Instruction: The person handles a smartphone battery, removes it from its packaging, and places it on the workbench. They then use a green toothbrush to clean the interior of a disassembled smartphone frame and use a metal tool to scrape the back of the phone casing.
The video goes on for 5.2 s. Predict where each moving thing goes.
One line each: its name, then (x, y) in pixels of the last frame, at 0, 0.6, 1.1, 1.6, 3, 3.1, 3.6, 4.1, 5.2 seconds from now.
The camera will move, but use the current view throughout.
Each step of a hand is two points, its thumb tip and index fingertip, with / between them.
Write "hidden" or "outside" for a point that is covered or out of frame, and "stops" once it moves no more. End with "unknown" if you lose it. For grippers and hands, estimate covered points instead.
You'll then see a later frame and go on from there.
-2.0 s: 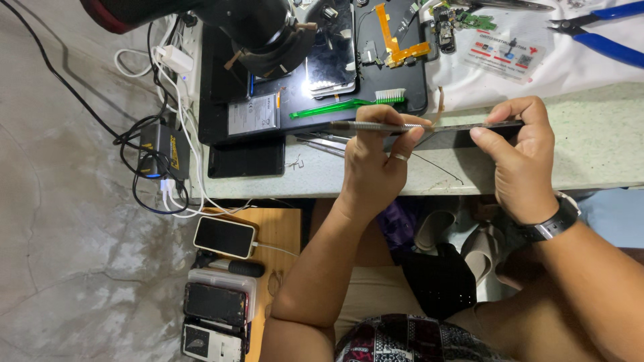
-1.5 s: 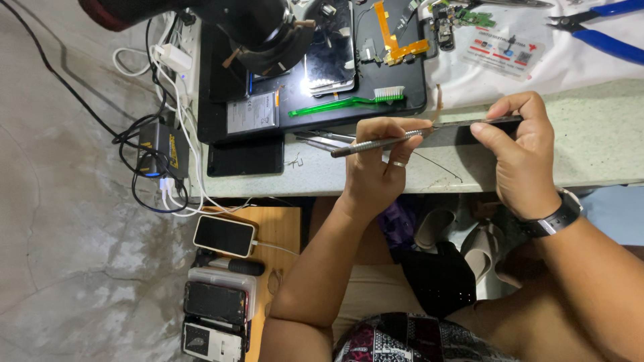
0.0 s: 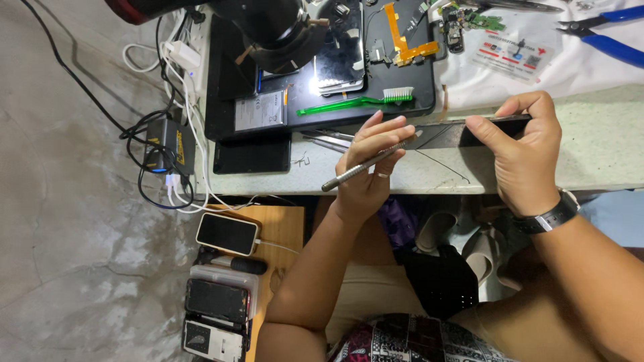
black smartphone: (461, 124) (461, 124) (461, 124) (461, 125) (460, 125) (460, 125) (460, 125) (461, 127) (468, 93)
metal precision knife: (371, 162) (374, 160) (374, 161) (378, 164) (387, 164) (387, 164) (388, 163) (398, 177) (402, 135)
left hand: (401, 150)/(391, 140) (406, 148)/(397, 143) (405, 148)/(396, 143) (410, 150)/(400, 147) (420, 150)/(406, 147) (420, 150)/(406, 147) (420, 150)/(408, 147) (427, 154)/(424, 154) (434, 148)/(427, 136)
right hand: (470, 121)/(504, 119) (469, 122)/(503, 120) (469, 122)/(501, 120) (469, 122)/(502, 121) (468, 123)/(501, 122) (469, 123)/(502, 123) (468, 123)/(501, 123) (470, 124)/(503, 122) (532, 102)/(513, 103)

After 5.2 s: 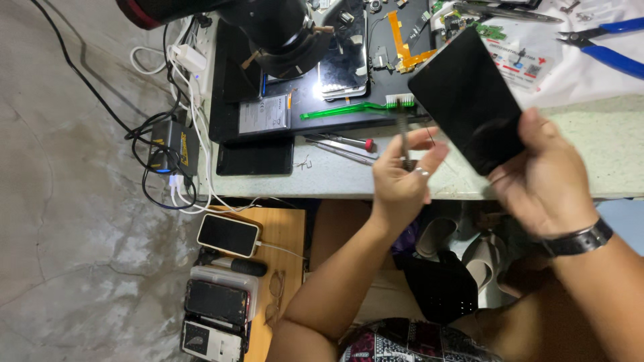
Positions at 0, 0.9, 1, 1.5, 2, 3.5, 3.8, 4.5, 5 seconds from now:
black smartphone: (469, 101) (437, 160) (441, 152) (451, 140) (455, 139) (497, 151) stops
metal precision knife: (404, 141) (411, 117) (389, 97) (359, 132) (449, 138) (441, 88) (447, 81) (455, 65) (437, 75)
left hand: (435, 153)/(429, 142) (415, 145)/(407, 136) (398, 118)/(396, 115) (369, 130)/(386, 128) (481, 137)/(478, 118) (473, 89)/(457, 78) (480, 88)/(464, 76) (487, 77)/(470, 61) (473, 82)/(457, 66)
right hand: (531, 110)/(513, 111) (469, 152)/(464, 128) (477, 146)/(474, 123) (487, 134)/(486, 111) (483, 139)/(485, 109) (512, 108)/(521, 90) (508, 110)/(517, 89) (506, 114)/(513, 94) (505, 115)/(512, 96)

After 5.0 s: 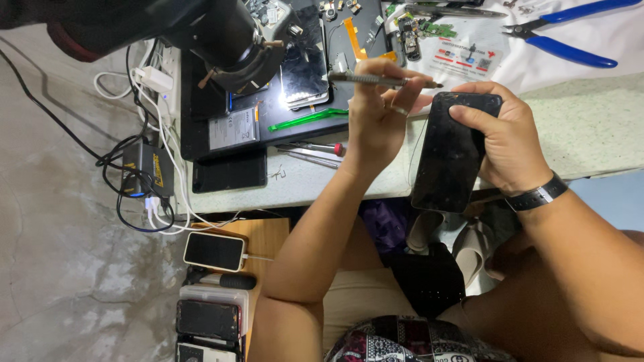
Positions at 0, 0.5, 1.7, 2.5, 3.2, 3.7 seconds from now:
metal precision knife: (384, 79) (387, 101) (393, 95) (375, 128) (389, 145) (393, 146)
left hand: (418, 84)/(402, 70) (419, 99)/(398, 89) (423, 93)/(399, 84) (410, 123)/(400, 116) (427, 121)/(412, 128) (430, 121)/(414, 128)
right hand: (456, 111)/(460, 93) (457, 110)/(461, 91) (456, 112)/(460, 95) (474, 99)/(478, 88) (475, 100)/(484, 87) (475, 100)/(484, 88)

